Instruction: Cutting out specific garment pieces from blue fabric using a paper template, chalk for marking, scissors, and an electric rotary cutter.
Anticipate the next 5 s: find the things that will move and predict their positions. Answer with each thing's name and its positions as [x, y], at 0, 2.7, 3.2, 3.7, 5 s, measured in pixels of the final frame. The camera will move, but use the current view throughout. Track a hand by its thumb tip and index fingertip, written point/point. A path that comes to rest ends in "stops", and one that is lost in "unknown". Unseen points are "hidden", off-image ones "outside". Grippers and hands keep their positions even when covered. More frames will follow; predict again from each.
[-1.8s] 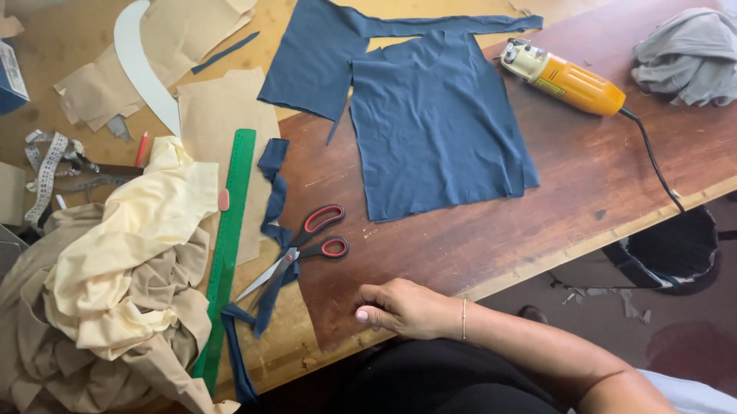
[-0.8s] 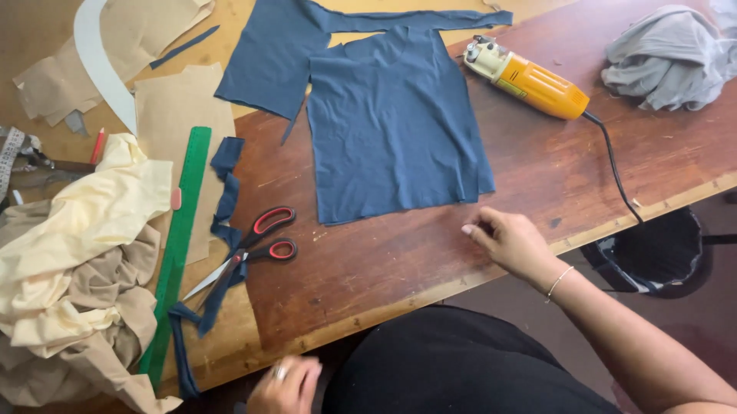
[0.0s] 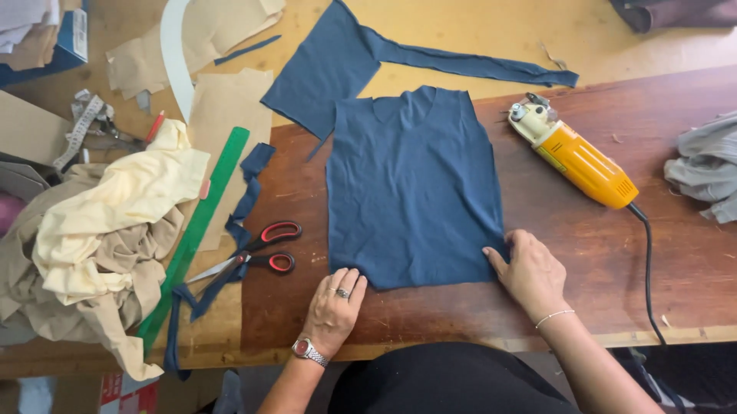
red and black scissors: [243, 258] [243, 258] [243, 258] [244, 253] [232, 244]
blue fabric scrap strips: [238, 232] [238, 232] [238, 232] [239, 228] [361, 301]
left hand: [353, 284]/[363, 276] [305, 307]/[306, 313] [305, 304]/[307, 310] [243, 268]/[233, 265] [338, 353]/[348, 345]

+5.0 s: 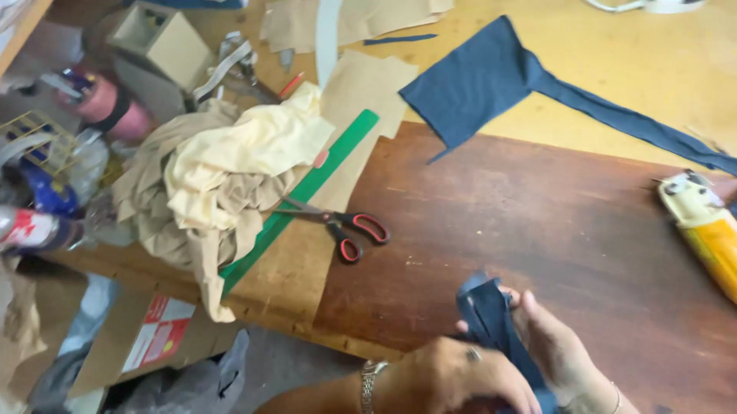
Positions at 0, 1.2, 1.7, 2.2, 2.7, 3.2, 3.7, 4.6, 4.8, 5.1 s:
blue fabric remnant with long tails: [474, 83] [474, 83] [478, 76] [479, 189] [483, 195] [486, 211] [485, 214] [489, 206] stops
blue fabric scrap strips: [495, 322] outside hidden hidden hidden hidden hidden hidden hidden hidden
left hand: [506, 373]/[518, 369] [468, 249]/[469, 233] [467, 139]/[465, 137] [522, 258]/[516, 240] [514, 280]/[499, 229] [463, 250]/[462, 239] [488, 270]/[478, 212] [472, 295]/[452, 234] [469, 302]/[450, 241] [471, 310]/[450, 246]
right hand: [523, 295]/[485, 295] outside unknown

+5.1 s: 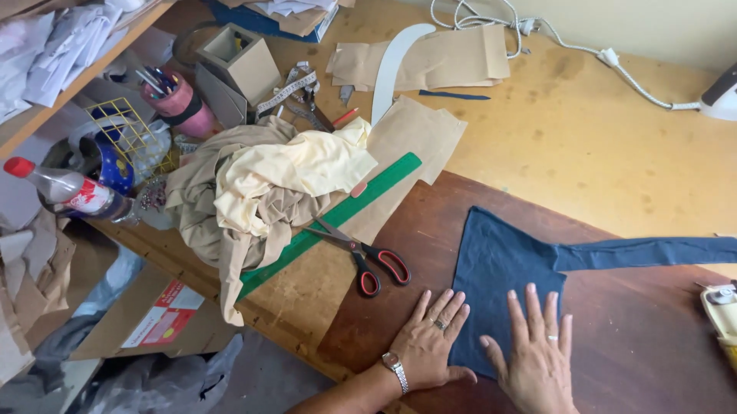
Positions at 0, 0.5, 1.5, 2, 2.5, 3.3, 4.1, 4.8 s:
paper sleeve template: hidden hidden [437, 136] [439, 135] [444, 138] [453, 142] [560, 161] [560, 334]
left hand: [477, 380]/[466, 306] [482, 377]/[469, 306] [313, 296]/[315, 271] [316, 299]/[322, 283] [318, 307]/[325, 291] [315, 302]/[324, 290] [320, 302]/[327, 290] [413, 376]/[421, 368]
right hand: [481, 344]/[513, 297] [476, 369]/[498, 321] [437, 169]/[456, 169] [439, 174]/[448, 168] [453, 172]/[458, 175] [470, 150]/[479, 138] [590, 178]/[602, 180] [592, 370]/[613, 379]

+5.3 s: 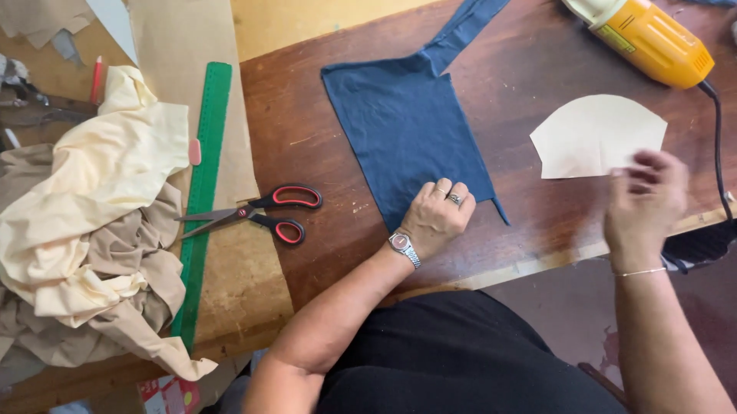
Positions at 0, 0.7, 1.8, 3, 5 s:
blue fabric remnant with long tails: [409, 138] [402, 131] [400, 125] [405, 121] [341, 403]
left hand: [448, 190]/[457, 204] [467, 188]/[465, 191] [466, 182]/[464, 187] [462, 177]/[465, 199] [35, 174]/[43, 141]
right hand: [610, 169]/[628, 158] [496, 205]/[503, 192] [495, 203]/[494, 194] [506, 204]/[503, 199] unknown

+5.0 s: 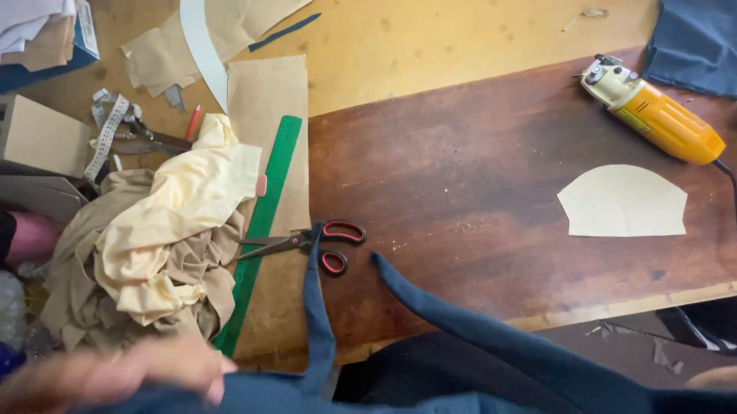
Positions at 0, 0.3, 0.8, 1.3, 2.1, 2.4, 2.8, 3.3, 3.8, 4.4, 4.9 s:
blue fabric remnant with long tails: [391, 402] [447, 245] [448, 200] [438, 178] [439, 214] [449, 216] stops
paper sleeve template: [623, 202] [623, 202] [623, 202] [623, 202] [623, 202] [623, 202] [631, 200] [474, 200] [444, 195] [446, 182] [444, 180]
left hand: [204, 193]/[209, 172] [298, 158]/[299, 159] [419, 175]/[400, 143] [393, 282]/[382, 260] [356, 295]/[369, 291] [371, 297]/[384, 288] [402, 300]/[399, 276] [400, 235]/[377, 185] [395, 195]/[395, 183] [402, 177]/[393, 167] [402, 175]/[394, 177]

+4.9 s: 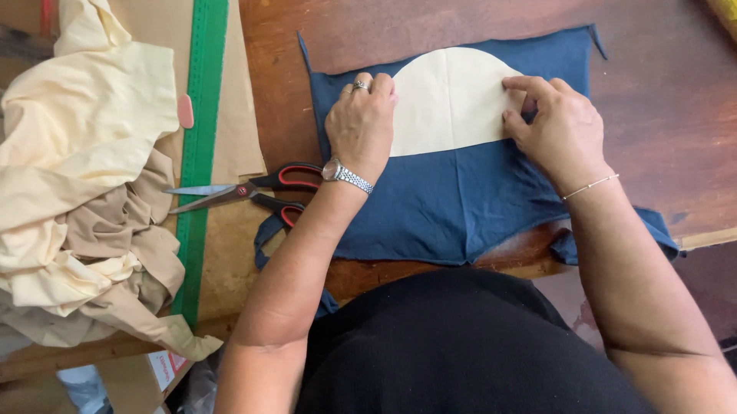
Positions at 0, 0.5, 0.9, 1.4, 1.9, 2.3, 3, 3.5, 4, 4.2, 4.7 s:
left hand: [393, 96]/[382, 100] [372, 100]/[378, 108] [367, 109]/[378, 106] [365, 112]/[377, 105] [394, 114]/[404, 120] [442, 142]/[450, 135] [419, 142]/[416, 132] [398, 129]/[401, 129] [395, 124]/[394, 126] [396, 119]/[394, 123] [397, 127]/[393, 126]
right hand: [508, 113]/[508, 87] [506, 113]/[508, 86] [508, 114]/[507, 86] [508, 115]/[508, 88] [507, 114]/[510, 87] [503, 114]/[493, 104] [487, 119]/[484, 112] [497, 121]/[493, 109] stops

